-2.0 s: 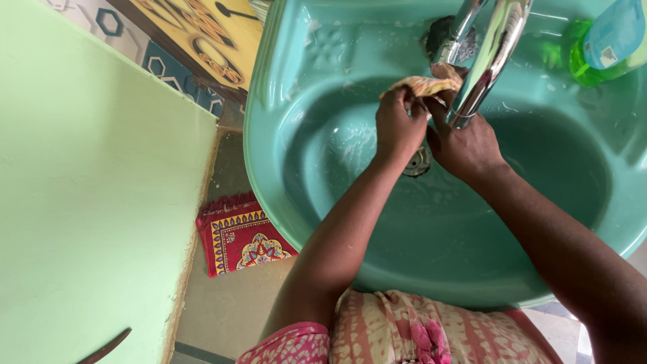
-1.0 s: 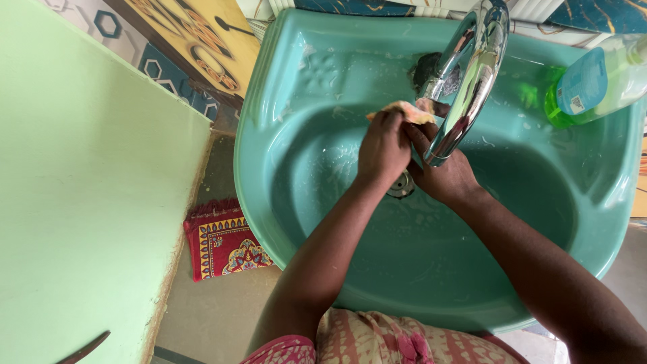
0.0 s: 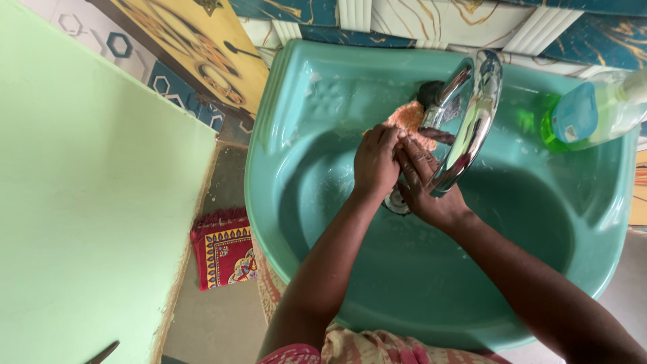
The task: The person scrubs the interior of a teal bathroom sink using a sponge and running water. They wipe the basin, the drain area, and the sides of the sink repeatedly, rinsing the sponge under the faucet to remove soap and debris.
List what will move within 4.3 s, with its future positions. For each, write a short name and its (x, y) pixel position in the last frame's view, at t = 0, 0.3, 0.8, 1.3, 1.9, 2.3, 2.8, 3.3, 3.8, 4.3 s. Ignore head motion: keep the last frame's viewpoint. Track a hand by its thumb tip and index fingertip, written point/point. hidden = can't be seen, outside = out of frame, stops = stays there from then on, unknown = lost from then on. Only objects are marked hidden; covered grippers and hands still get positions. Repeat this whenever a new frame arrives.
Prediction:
orange scrub sponge: (406, 123) (393, 126) (346, 120) (377, 137) (383, 157) (373, 158) (340, 135) (344, 135) (354, 163) (400, 260)
left hand: (395, 144)/(398, 133) (388, 138)/(387, 131) (345, 130)/(340, 117) (379, 154)/(380, 141) (398, 175)/(403, 165) (378, 161)/(379, 163) (336, 140)/(337, 134) (341, 139)/(339, 133) (368, 166)/(367, 168) (421, 206)/(418, 207)
right hand: (402, 180)/(398, 147) (398, 188)/(398, 149) (401, 179)/(399, 153) (407, 197)/(405, 176) (421, 210)/(415, 180) (422, 217)/(416, 187) (419, 208)/(415, 182) (414, 213)/(412, 189) (418, 206)/(418, 182) (426, 206)/(436, 188)

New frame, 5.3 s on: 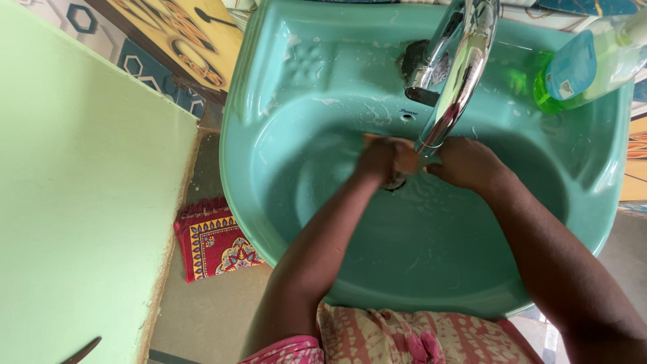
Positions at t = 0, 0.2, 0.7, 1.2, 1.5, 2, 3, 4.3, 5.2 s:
orange scrub sponge: (396, 153) (446, 204) (359, 183) (311, 166) (375, 221) (357, 202) (355, 154) (359, 117) (334, 114)
left hand: (394, 166)/(407, 149) (426, 205)/(440, 206) (373, 175)/(370, 169) (344, 168)/(334, 170) (373, 206)/(363, 204) (371, 192)/(363, 184) (368, 158)/(366, 156) (369, 128)/(367, 121) (343, 128)/(335, 121)
right hand: (431, 172)/(433, 157) (429, 171)/(432, 158) (427, 176)/(435, 162) (411, 171)/(415, 146) (410, 175)/(413, 151) (416, 168)/(422, 149) (400, 172)/(395, 153) (368, 144)/(364, 122) (341, 151)/(337, 119)

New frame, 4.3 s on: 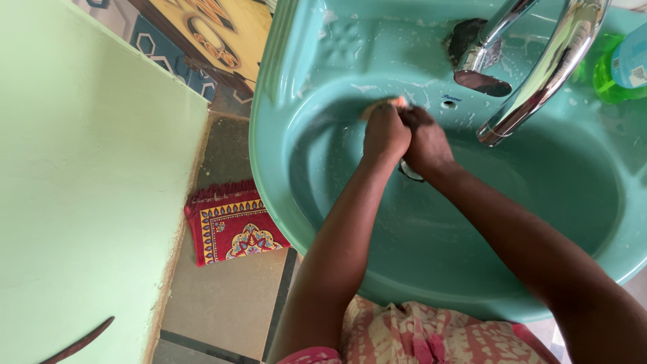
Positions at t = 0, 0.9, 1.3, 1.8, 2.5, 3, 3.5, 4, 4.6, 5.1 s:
orange scrub sponge: (389, 105) (364, 101) (340, 90) (345, 127) (367, 128) (353, 194) (471, 209) (381, 221) (419, 142) (454, 209)
left hand: (399, 117)/(397, 110) (372, 116)/(362, 108) (346, 107)/(347, 103) (341, 129)/(334, 138) (351, 130)/(348, 129) (362, 137)/(365, 138) (378, 144)/(380, 144) (379, 150)/(383, 151) (386, 152)/(390, 150) (388, 155)/(391, 153)
right hand: (398, 135)/(395, 111) (370, 143)/(368, 107) (356, 128)/(343, 98) (322, 173)/(318, 151) (351, 153)/(343, 142) (341, 200)/(342, 192) (455, 221)/(455, 217) (394, 234)/(368, 217) (413, 169)/(404, 151) (441, 204)/(433, 206)

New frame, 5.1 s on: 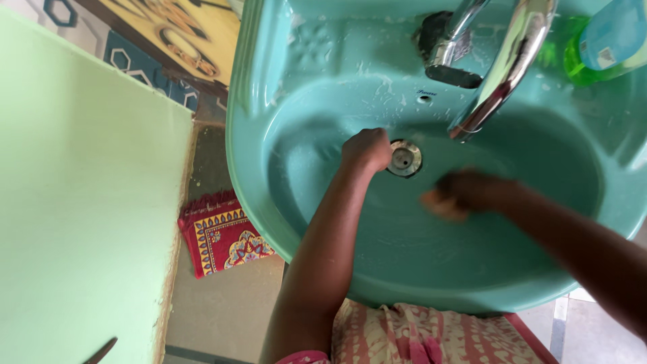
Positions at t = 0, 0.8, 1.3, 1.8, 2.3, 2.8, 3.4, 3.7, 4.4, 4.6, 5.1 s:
orange scrub sponge: (447, 202) (411, 135) (410, 138) (428, 136) (404, 135) (408, 136) (412, 136) (410, 136) (444, 195) (408, 202) (384, 167)
left hand: (376, 153)/(379, 152) (372, 153)/(376, 151) (378, 155)/(386, 141) (368, 149)/(369, 128) (367, 149)/(368, 126) (369, 151)/(369, 130) (369, 151)/(370, 136) (374, 152)/(374, 140) (369, 154)/(371, 141) (370, 153)/(371, 142) (366, 141)/(365, 134)
right hand: (433, 198)/(426, 200) (394, 154)/(395, 149) (409, 150)/(409, 141) (423, 151)/(423, 142) (399, 149)/(399, 140) (398, 148)/(400, 132) (402, 148)/(407, 134) (400, 153)/(401, 142) (428, 186)/(429, 177) (390, 187)/(390, 180) (375, 173)/(372, 159)

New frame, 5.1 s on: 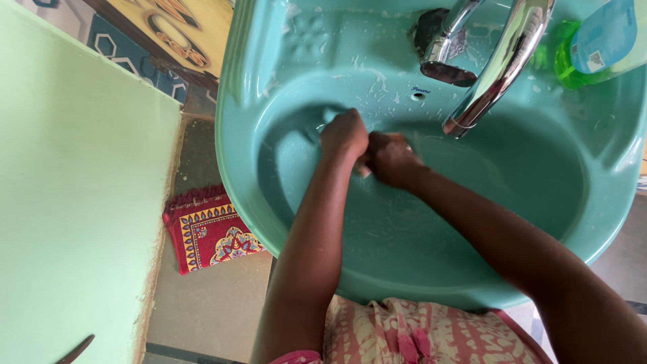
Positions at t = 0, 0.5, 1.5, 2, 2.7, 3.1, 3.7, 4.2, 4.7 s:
orange scrub sponge: (372, 158) (467, 174) (417, 225) (454, 153) (393, 112) (455, 143) (386, 193) (319, 155) (400, 113)
left hand: (356, 130)/(354, 123) (353, 137)/(352, 126) (356, 128)/(357, 121) (355, 131)/(357, 124) (354, 128)/(355, 120) (348, 133)/(349, 124) (359, 144)/(361, 144) (382, 169)/(384, 160) (418, 135)/(421, 103)
right hand: (363, 163)/(360, 149) (451, 169)/(459, 181) (405, 220)/(403, 217) (427, 167)/(436, 166) (397, 152)/(377, 128) (434, 156)/(434, 139) (412, 172)/(402, 167) (441, 159)/(445, 144) (443, 152)/(445, 135)

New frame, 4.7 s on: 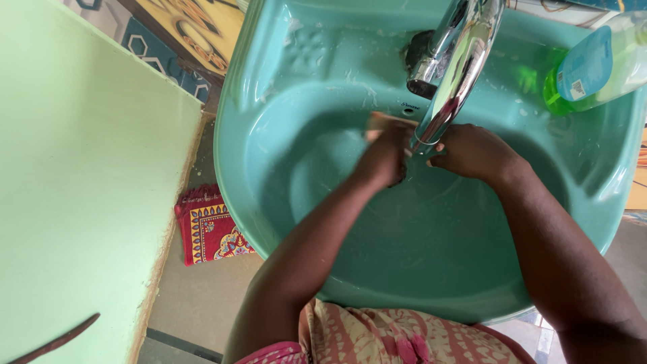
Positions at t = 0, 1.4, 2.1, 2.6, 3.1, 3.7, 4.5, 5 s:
orange scrub sponge: (390, 125) (390, 115) (393, 79) (439, 94) (484, 89) (502, 69) (499, 46) (488, 115)
left hand: (409, 147)/(412, 118) (402, 130)/(414, 115) (387, 107)/(397, 82) (418, 138)/(432, 102) (425, 143)/(450, 102) (415, 116)/(430, 88) (415, 116)/(425, 97) (411, 109)/(419, 92)
right hand: (433, 165)/(437, 149) (430, 172)/(440, 165) (415, 139)/(409, 102) (429, 166)/(447, 111) (467, 104)/(480, 87) (510, 91)/(505, 71) (466, 74)/(469, 52) (487, 124)/(500, 100)

